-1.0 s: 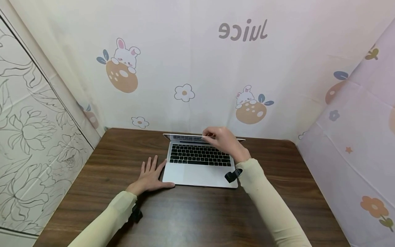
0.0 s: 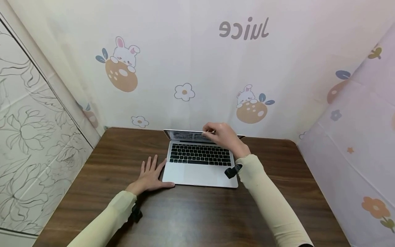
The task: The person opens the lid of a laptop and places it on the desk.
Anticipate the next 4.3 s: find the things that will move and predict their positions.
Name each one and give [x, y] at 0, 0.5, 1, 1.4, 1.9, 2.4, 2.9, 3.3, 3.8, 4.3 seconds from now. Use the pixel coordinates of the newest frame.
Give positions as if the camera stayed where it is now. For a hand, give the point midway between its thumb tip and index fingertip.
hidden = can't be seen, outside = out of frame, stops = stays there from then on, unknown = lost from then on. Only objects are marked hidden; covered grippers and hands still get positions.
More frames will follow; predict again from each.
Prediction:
right hand: [209, 134] [209, 131] [208, 129] [209, 127] [209, 125] [208, 123] [209, 121] [209, 119] [209, 117] [209, 116]

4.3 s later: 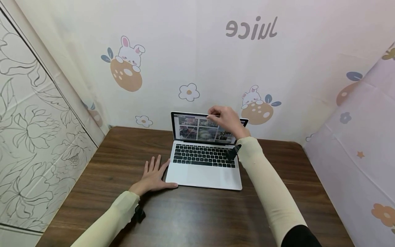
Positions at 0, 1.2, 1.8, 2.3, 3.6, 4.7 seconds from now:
right hand: [213, 116] [213, 113] [213, 112] [213, 111] [213, 108] [214, 112]

